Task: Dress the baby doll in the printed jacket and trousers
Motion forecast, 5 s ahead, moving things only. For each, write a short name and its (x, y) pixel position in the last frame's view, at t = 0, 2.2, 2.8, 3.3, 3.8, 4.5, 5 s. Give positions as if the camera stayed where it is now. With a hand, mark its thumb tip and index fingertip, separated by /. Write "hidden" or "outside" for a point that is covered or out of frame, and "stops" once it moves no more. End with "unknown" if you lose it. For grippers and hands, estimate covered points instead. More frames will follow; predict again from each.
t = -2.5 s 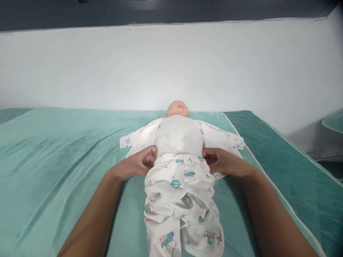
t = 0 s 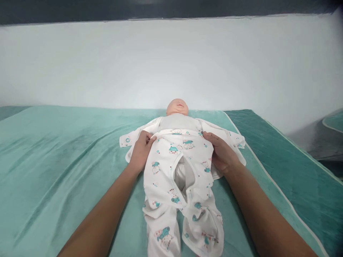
white printed baby trousers: (173, 178) (171, 179) (171, 178) (169, 178) (168, 178) (169, 167) (169, 165)
left hand: (155, 138)/(152, 141) (159, 145)/(162, 148) (160, 146)/(162, 144) (156, 137)/(157, 137) (159, 134)/(158, 133) (163, 123)/(162, 125) (164, 115)/(161, 122)
right hand: (203, 133)/(206, 141) (194, 150)/(196, 146) (201, 140)/(203, 141) (199, 140)/(199, 138) (195, 139)/(197, 140) (188, 124)/(190, 129) (187, 119)/(190, 123)

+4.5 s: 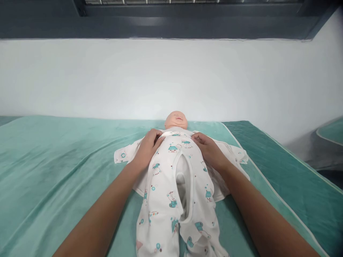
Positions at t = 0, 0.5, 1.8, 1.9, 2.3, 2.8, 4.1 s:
left hand: (164, 137)/(163, 139) (164, 128)/(161, 136) (161, 147)/(166, 133) (161, 149)/(165, 134) (160, 161)/(165, 142) (159, 158)/(160, 162) unknown
right hand: (190, 139)/(193, 143) (189, 133)/(192, 137) (197, 150)/(190, 142) (198, 153)/(191, 145) (196, 157)/(193, 158) (197, 157)/(191, 154) unknown

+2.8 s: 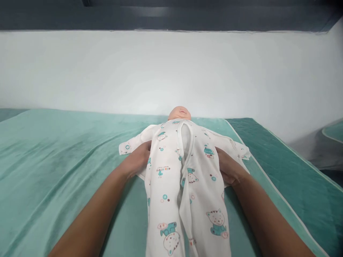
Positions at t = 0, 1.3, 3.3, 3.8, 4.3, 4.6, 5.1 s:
white printed baby trousers: (175, 182) hidden (177, 190) (178, 186) (177, 182) stops

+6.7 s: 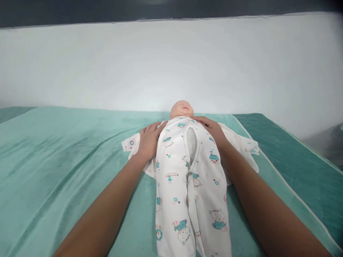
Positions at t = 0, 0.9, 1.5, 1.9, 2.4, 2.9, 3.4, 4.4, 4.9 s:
white printed baby trousers: (182, 180) (183, 179) (184, 176) (186, 180) (187, 192) (189, 213) (192, 213) (203, 232) (194, 203)
left hand: (164, 136)/(168, 123) (171, 119)/(172, 120) (158, 148)/(163, 136) (157, 197)/(164, 187) outside outside outside outside outside
right hand: (198, 122)/(191, 120) (194, 119)/(196, 123) (208, 151)/(204, 135) (235, 206)/(224, 183) outside outside outside/(230, 252) outside outside

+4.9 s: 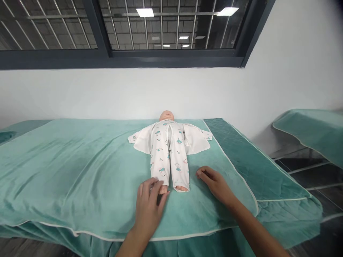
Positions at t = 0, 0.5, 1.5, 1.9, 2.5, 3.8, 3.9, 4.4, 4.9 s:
white printed baby jacket: (193, 138) (193, 138) (193, 138) (193, 138) (193, 138) (191, 138) (187, 135) (181, 135) (174, 137)
left hand: (165, 192)/(164, 183) (155, 189)/(156, 183) (163, 152)/(163, 145) (160, 152)/(161, 148) (153, 161)/(157, 163) (138, 148)/(135, 151) (138, 148)/(136, 152) (136, 147)/(135, 152) (141, 138)/(140, 147)
right hand: (199, 172)/(198, 178) (197, 167)/(197, 172) (176, 153)/(173, 147) (176, 156)/(172, 151) (186, 158)/(184, 160) (196, 131)/(196, 134) (187, 129)/(188, 131) (179, 121)/(179, 128) (169, 120)/(171, 124)

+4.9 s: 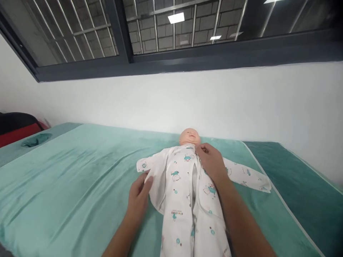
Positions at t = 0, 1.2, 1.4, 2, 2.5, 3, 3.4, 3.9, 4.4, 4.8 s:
white printed baby jacket: (204, 182) (204, 172) (207, 171) (204, 172) (204, 173) stops
left hand: (152, 177)/(148, 191) (191, 142)/(191, 145) (192, 139)/(193, 141) (194, 142)/(195, 145) (193, 146)/(194, 145) (190, 146)/(198, 145) (188, 147)/(196, 147) (186, 149)/(195, 149) (187, 152)/(198, 155) (189, 149)/(198, 144)
right hand: (197, 147)/(199, 155) (200, 146)/(197, 146) (202, 144)/(199, 142) (198, 146)/(196, 144) (196, 149)/(195, 146) (201, 148)/(197, 149) (202, 150)/(194, 149) (202, 151)/(193, 150) (203, 148)/(198, 147) (204, 150)/(197, 149)

